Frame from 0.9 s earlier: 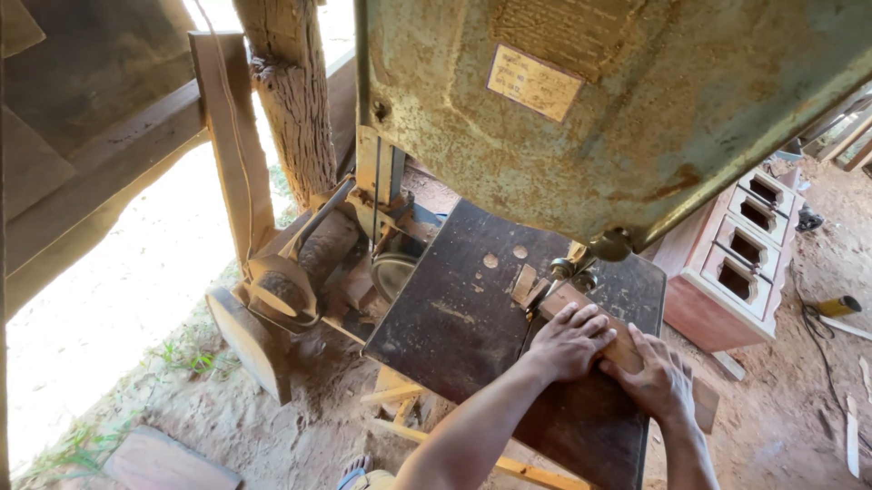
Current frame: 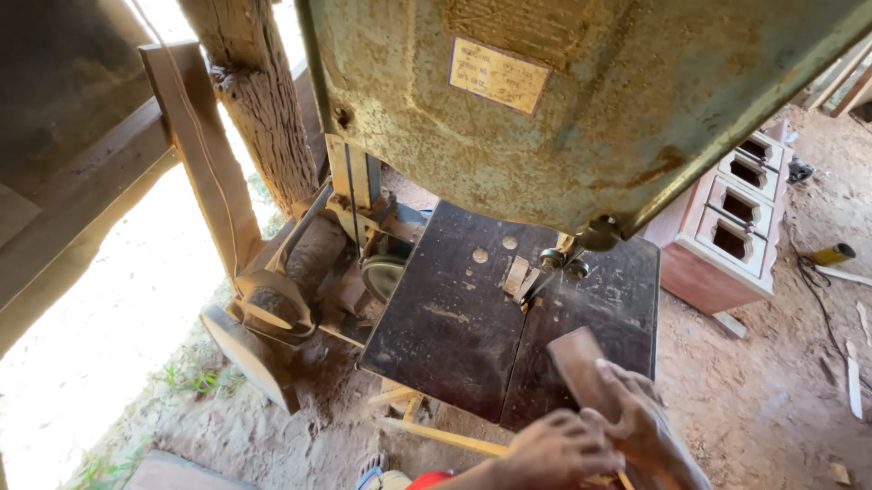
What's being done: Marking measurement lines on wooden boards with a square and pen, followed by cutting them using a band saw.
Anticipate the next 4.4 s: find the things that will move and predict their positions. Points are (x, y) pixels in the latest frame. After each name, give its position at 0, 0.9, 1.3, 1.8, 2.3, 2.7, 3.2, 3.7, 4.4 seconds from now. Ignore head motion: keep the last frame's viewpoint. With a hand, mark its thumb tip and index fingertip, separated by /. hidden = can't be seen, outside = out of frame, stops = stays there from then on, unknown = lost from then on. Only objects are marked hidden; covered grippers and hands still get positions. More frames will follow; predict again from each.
reddish-brown wooden board: (602, 395) (603, 369) (603, 363) (601, 358) (607, 362) (610, 354) (610, 345) (613, 345) (618, 345)
left hand: (598, 488)/(622, 460) (607, 401)/(588, 337) (601, 388)/(587, 335) (595, 384)/(583, 333) (600, 385)/(590, 333) (606, 376)/(593, 325) (607, 368)/(591, 319) (610, 367)/(593, 318) (616, 367)/(601, 318)
right hand: (587, 406)/(599, 366) (581, 393)/(594, 334) (587, 389)/(594, 327) (588, 387)/(594, 326) (585, 387)/(600, 327) (600, 378)/(602, 320) (596, 370)/(600, 311) (604, 368)/(603, 311) (607, 368)/(610, 310)

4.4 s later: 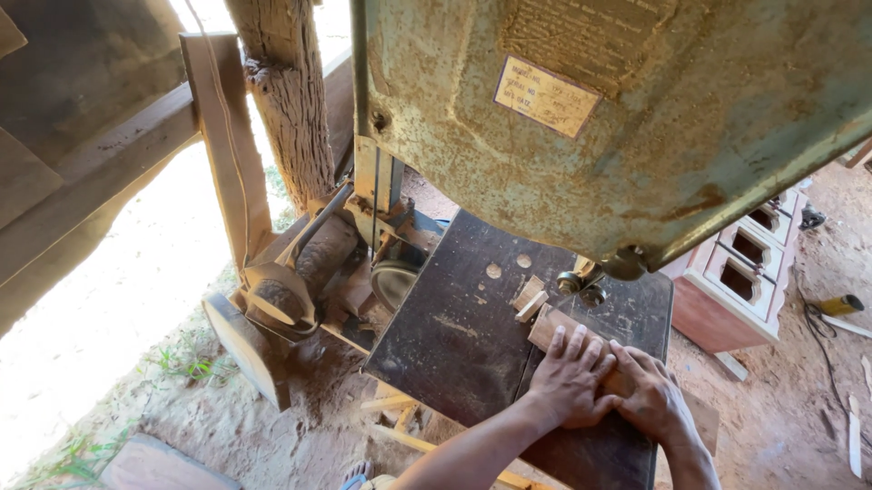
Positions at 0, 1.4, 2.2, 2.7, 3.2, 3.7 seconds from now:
reddish-brown wooden board: (621, 378) (625, 381) (623, 375) (619, 375) (608, 376) (611, 364)
right hand: (605, 400)/(615, 343) (605, 401)/(621, 346) (604, 397)/(620, 342) (601, 395)/(613, 341) (584, 393)/(597, 338) (582, 376)/(597, 330)

